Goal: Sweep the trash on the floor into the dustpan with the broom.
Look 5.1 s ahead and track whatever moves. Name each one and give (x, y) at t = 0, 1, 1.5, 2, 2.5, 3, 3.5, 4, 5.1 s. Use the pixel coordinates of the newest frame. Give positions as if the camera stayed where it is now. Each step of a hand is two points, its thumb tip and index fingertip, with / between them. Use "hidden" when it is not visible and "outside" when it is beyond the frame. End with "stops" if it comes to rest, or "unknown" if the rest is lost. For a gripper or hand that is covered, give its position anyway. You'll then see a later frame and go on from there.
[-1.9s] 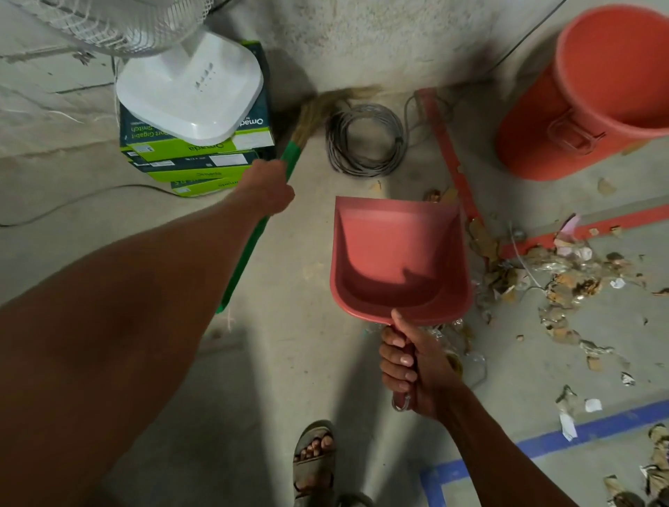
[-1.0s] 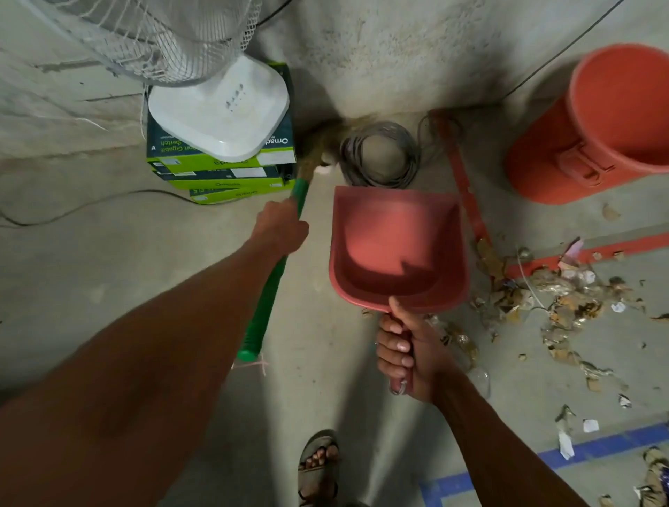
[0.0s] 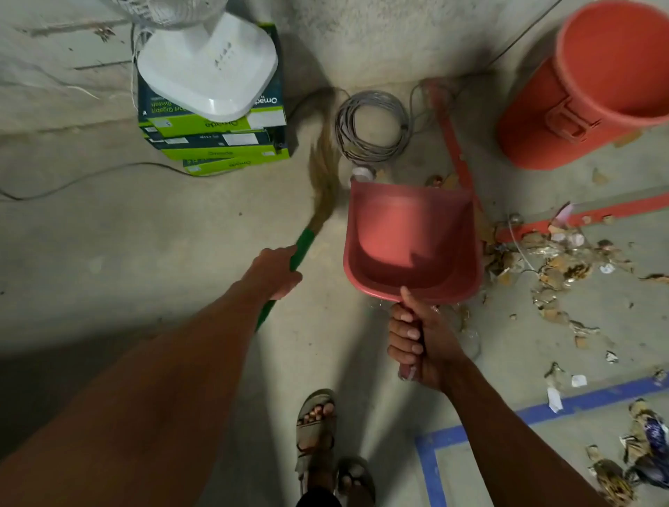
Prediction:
grass broom with green handle: (303, 243) (412, 281) (427, 241) (476, 280) (543, 359) (445, 349) (439, 433) (558, 462) (561, 500)
red plastic dustpan: (413, 246) (533, 367) (558, 346) (580, 371) (644, 452) outside outside outside outside
white tape roll: (362, 176) (550, 257) (570, 256) (652, 316) outside outside outside outside outside
yellowish tape roll: (447, 342) (447, 342) (447, 342) (447, 342) (447, 342) (447, 342) (443, 343) hidden (600, 356)
left hand: (296, 275)/(298, 256) (383, 312)/(394, 280) (414, 269)/(416, 246) (443, 311)/(454, 281) (511, 379)/(520, 362) (427, 395)/(426, 362) (431, 482)/(423, 452) (512, 506)/(526, 458) outside
right hand: (400, 291)/(406, 319) (508, 409)/(514, 446) (530, 384)/(532, 418) (551, 410)/(554, 446) (605, 481)/outside outside outside outside outside

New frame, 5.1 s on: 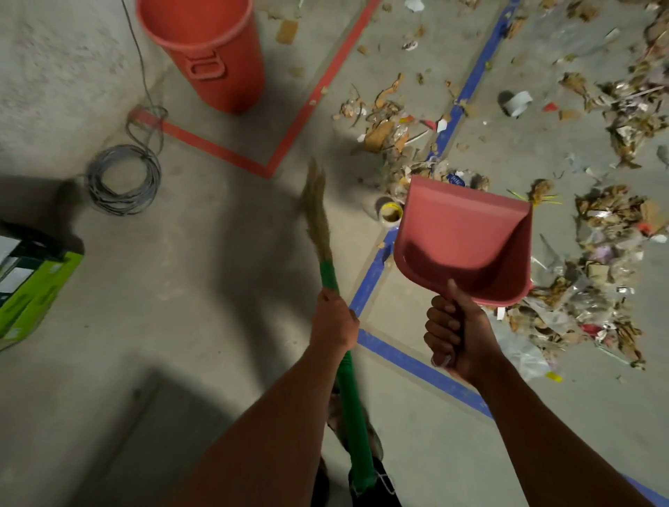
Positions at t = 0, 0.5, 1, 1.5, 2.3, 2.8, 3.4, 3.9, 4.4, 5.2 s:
grass broom with green handle: (329, 275) (371, 239) (341, 292) (376, 208) (541, 227) outside outside outside outside outside
red plastic dustpan: (464, 244) (512, 272) (525, 301) (548, 275) outside hidden hidden hidden hidden outside
left hand: (350, 310)/(330, 295) (373, 278)/(364, 268) (327, 299)/(325, 287) (358, 224)/(350, 211) (521, 272)/(504, 200) outside outside outside outside outside
right hand: (445, 282)/(456, 317) (485, 307)/(487, 340) (497, 330)/(495, 362) (512, 306)/(507, 341) outside unknown

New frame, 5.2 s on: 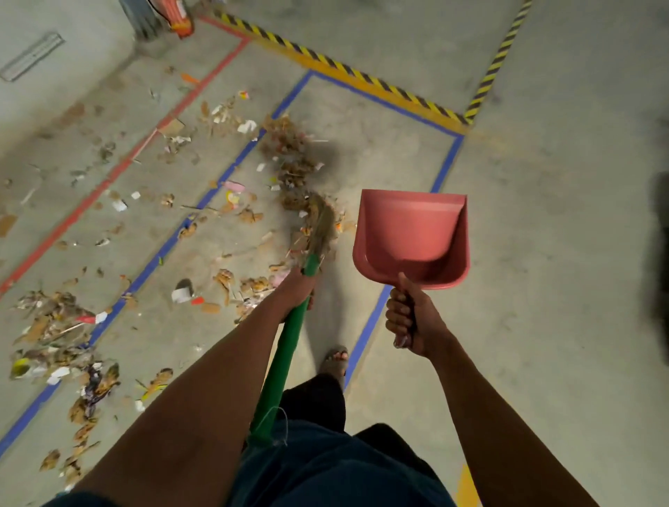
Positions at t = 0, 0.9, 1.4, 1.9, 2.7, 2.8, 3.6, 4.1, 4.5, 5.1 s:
grass broom with green handle: (311, 266) (373, 102) (355, 52) (340, 7) (308, 78) (300, 88) (264, 69) (271, 74) (241, 77) (252, 51)
red plastic dustpan: (412, 240) (448, 10) outside outside (307, 13) (305, 23) (273, 13) (266, 18) (254, 14) (253, 11)
left hand: (312, 285)/(310, 274) (380, 116)/(365, 99) (364, 57)/(350, 57) (347, 14)/(335, 8) (315, 81)/(306, 80) (307, 92)/(299, 90) (275, 71)/(263, 70) (280, 77)/(269, 77) (255, 80)/(241, 80) (261, 56)/(250, 52)
right hand: (399, 275)/(408, 302) (448, 38)/(459, 53) outside outside (314, 22)/(322, 22) (312, 32)/(320, 32) (280, 25)/(287, 21) (274, 28)/(281, 26) (262, 24)/(269, 22) (261, 20)/(269, 20)

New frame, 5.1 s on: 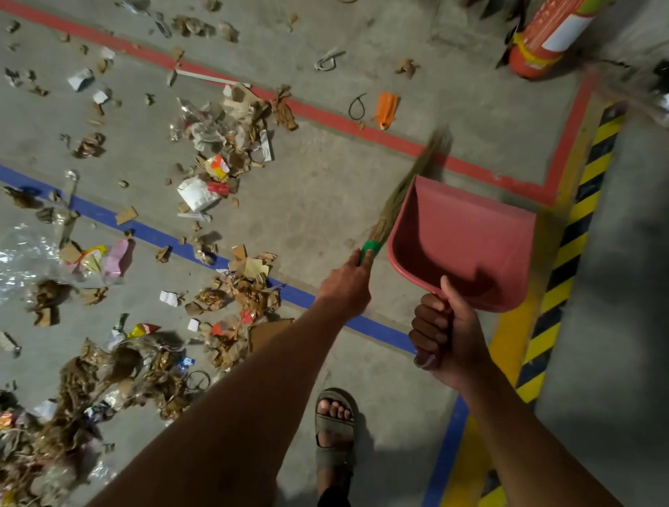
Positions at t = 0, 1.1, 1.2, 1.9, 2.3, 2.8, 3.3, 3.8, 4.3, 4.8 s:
grass broom with green handle: (370, 250) (428, 159) (411, 145) (379, 60) (382, 27) outside outside (303, 64) (305, 88) (250, 125)
red plastic dustpan: (462, 246) (535, 106) (528, 94) outside outside outside outside outside outside (358, 20)
orange plastic scrap: (386, 109) (386, 109) (386, 109) (386, 109) (386, 109) (386, 109) (386, 109) (386, 109) (386, 109) (215, 4)
left hand: (355, 280)/(367, 244) (406, 190)/(429, 157) (403, 171)/(410, 149) (384, 94)/(375, 67) (381, 44)/(380, 39) (410, 22)/(411, 5) outside (306, 79)/(301, 73) (311, 110)/(303, 88) (267, 145)/(246, 124)
right hand: (437, 279)/(439, 310) (508, 148)/(512, 175) (503, 134)/(507, 159) (481, 24)/(488, 39) outside/(496, 9) outside outside outside (383, 12)/(404, 22) (372, 63)/(395, 70)

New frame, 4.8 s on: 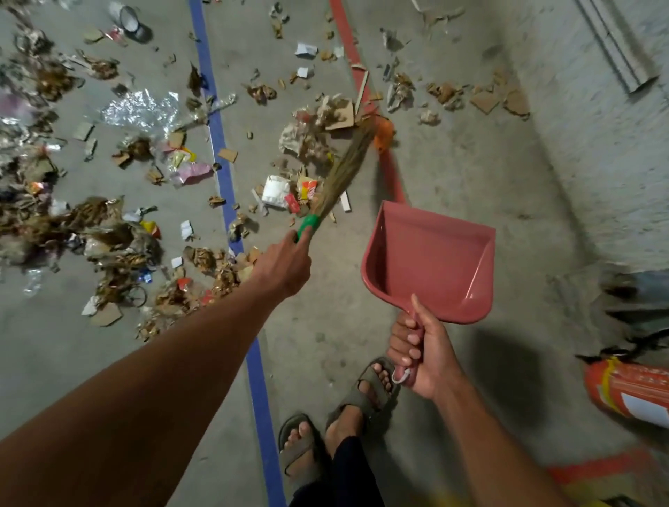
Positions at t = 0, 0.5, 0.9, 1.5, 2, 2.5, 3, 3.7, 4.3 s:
grass broom with green handle: (308, 226) (304, 217) (291, 241) (275, 207) (349, 212) (307, 105) (361, 90) (460, 103) (487, 104)
red plastic dustpan: (430, 264) (404, 249) (396, 238) (401, 236) (468, 182) (441, 149) (450, 81) (552, 71) (576, 66)
orange plastic scrap: (383, 133) (374, 136) (362, 124) (372, 125) (372, 125) (334, 40) (298, 33) stops
left hand: (301, 249)/(308, 221) (295, 236)/(304, 218) (280, 265)/(290, 238) (269, 240)/(273, 207) (338, 224)/(348, 208) (298, 129)/(305, 112) (354, 110)/(356, 91) (453, 112)/(454, 108) (475, 119)/(480, 107)
right hand: (409, 297)/(410, 325) (391, 282)/(394, 309) (382, 274)/(386, 302) (388, 271)/(392, 297) (450, 218)/(454, 242) (420, 179)/(420, 198) (428, 113)/(427, 131) (527, 100)/(528, 113) (547, 94)/(547, 108)

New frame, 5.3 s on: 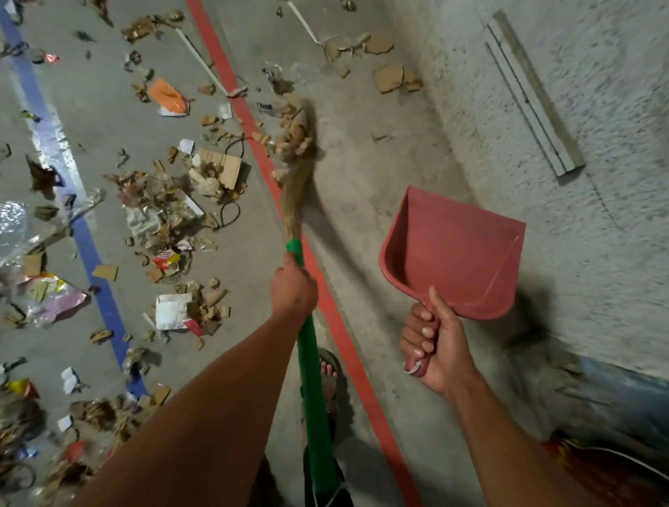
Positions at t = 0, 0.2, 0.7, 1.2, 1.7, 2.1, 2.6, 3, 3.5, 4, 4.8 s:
grass broom with green handle: (295, 252) (292, 242) (364, 229) (341, 207) (259, 202) (390, 155) (331, 130) (376, 123) (346, 111) (241, 131) (313, 45)
red plastic dustpan: (452, 255) (447, 246) (470, 244) (453, 204) (428, 197) (469, 145) (437, 111) (447, 83) (429, 84) (393, 86) (406, 1)
left hand: (300, 270)/(292, 259) (297, 269)/(289, 252) (364, 250)/(360, 236) (345, 236)/(338, 218) (276, 227)/(262, 207) (386, 187)/(389, 165) (341, 161)/(328, 139) (374, 141)/(374, 133) (352, 145)/(344, 120) (267, 153)/(243, 143) (316, 59)/(309, 56)
right hand: (427, 290)/(428, 319) (421, 284)/(421, 314) (443, 279)/(444, 308) (429, 241)/(429, 270) (406, 235)/(409, 263) (444, 188)/(445, 214) (414, 153)/(414, 177) (425, 125)/(425, 149) (408, 127)/(408, 150) (375, 127)/(376, 150) (391, 46)/(394, 64)

